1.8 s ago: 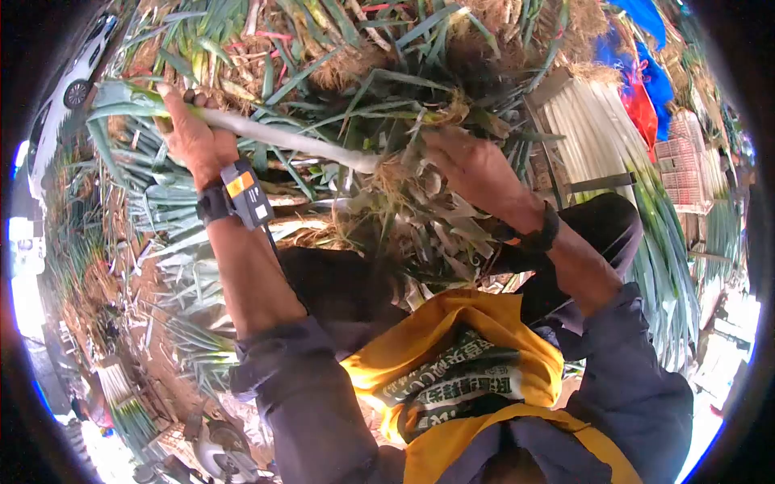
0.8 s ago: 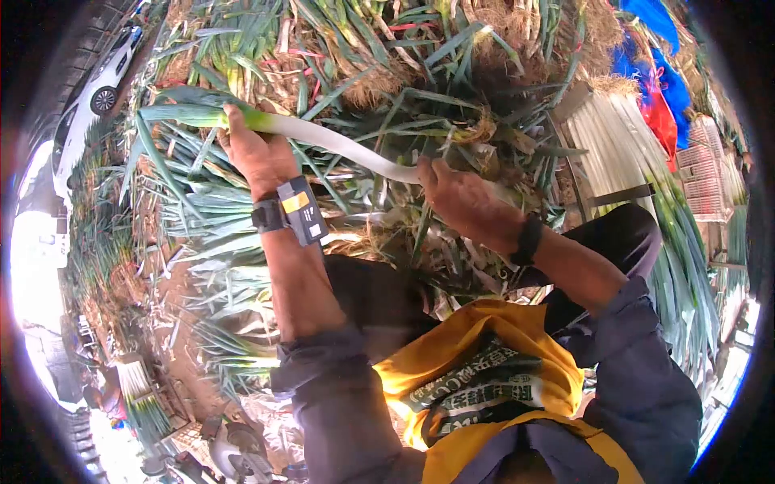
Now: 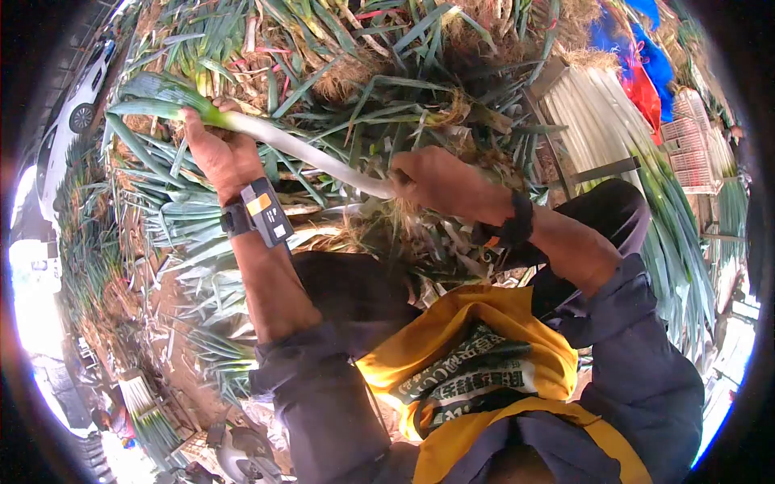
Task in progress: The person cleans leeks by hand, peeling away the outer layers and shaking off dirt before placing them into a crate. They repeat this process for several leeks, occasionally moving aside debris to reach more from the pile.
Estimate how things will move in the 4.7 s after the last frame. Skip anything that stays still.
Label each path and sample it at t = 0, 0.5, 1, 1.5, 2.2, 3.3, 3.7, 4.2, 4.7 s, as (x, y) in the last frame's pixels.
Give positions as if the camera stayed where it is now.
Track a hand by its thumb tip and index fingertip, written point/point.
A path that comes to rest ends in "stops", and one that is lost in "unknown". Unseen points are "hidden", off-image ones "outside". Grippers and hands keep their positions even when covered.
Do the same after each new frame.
leek with curved white stalk: (264, 131) (259, 109) (369, 63) (663, 17) (659, 165) (638, 170) (650, 169) (648, 164) (644, 157)
left hand: (187, 110)/(200, 100) (195, 97)/(201, 87) (271, 74)/(277, 72) (410, 66)/(419, 77) (517, 107)/(510, 109) (614, 110)/(611, 105) stops
right hand: (400, 187)/(406, 182) (432, 129)/(429, 113) (373, 74)/(359, 58) outside (661, 191)/(666, 188) (662, 222)/(674, 191) (693, 295)/(703, 272) (685, 255)/(691, 257) (650, 189)/(656, 183)

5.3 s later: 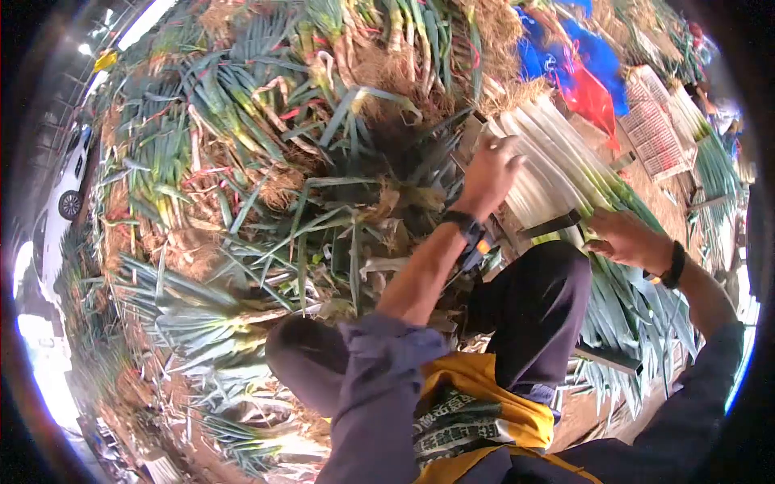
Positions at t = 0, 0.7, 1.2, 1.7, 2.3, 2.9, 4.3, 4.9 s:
leek with slender stalk: hidden (271, 139) (268, 119) (245, 147) (245, 262) (220, 266) (218, 245) (233, 266)
left hand: (521, 159)/(515, 139) (316, 239)/(323, 233) (295, 237)/(303, 231) (278, 242)/(282, 232) (230, 220)/(251, 201) (211, 234)/(230, 215) (225, 244)/(233, 238) (212, 242)/(215, 235)
right hand: (589, 242)/(590, 228) (316, 182)/(319, 174) (305, 153)/(303, 138) (292, 206)/(313, 210) (397, 381)/(410, 348) (236, 268)/(241, 252) (177, 390)/(208, 367) outside/(231, 463)

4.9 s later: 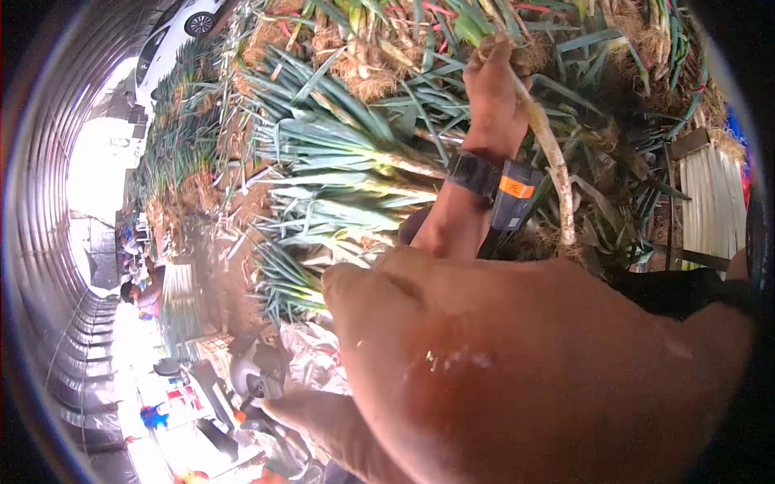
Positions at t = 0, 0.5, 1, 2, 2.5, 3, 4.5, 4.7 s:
leek with slender stalk: (515, 80) (521, 82) (512, 77) (532, 78) (487, 73) (492, 86) (483, 54) (479, 50)
left hand: (504, 41)/(505, 39) (506, 44)/(510, 43) (514, 62)/(507, 40) (509, 27)/(530, 26) (445, 20)/(457, 15) (472, 39)/(476, 32) (453, 24)/(452, 15) (449, 21)/(443, 11)
right hand: (419, 388)/(456, 335) (428, 395)/(441, 345) (527, 178)/(529, 154) (541, 86)/(545, 77) (566, 219)/(562, 192) (589, 260)/(584, 247) (540, 135)/(549, 122) (537, 140)/(545, 130)

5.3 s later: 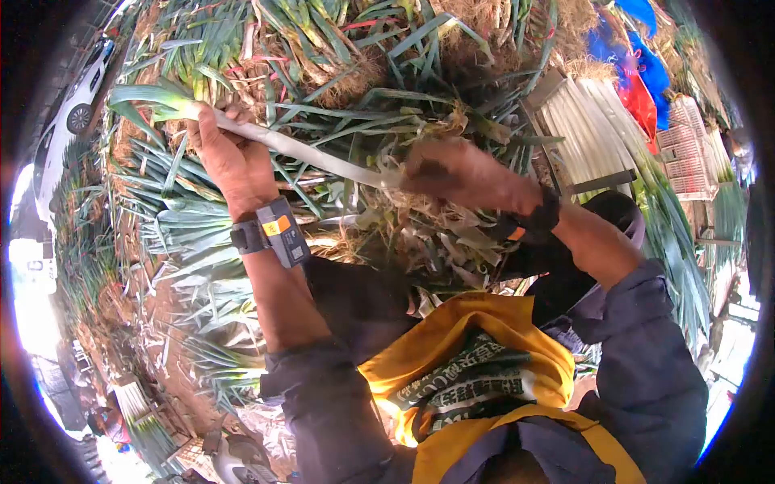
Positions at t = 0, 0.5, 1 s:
left hand: (207, 109)/(205, 105) (185, 137)/(193, 133) (210, 124)/(216, 120)
right hand: (412, 187)/(419, 181) (404, 175)/(395, 154) (371, 208)/(372, 226)

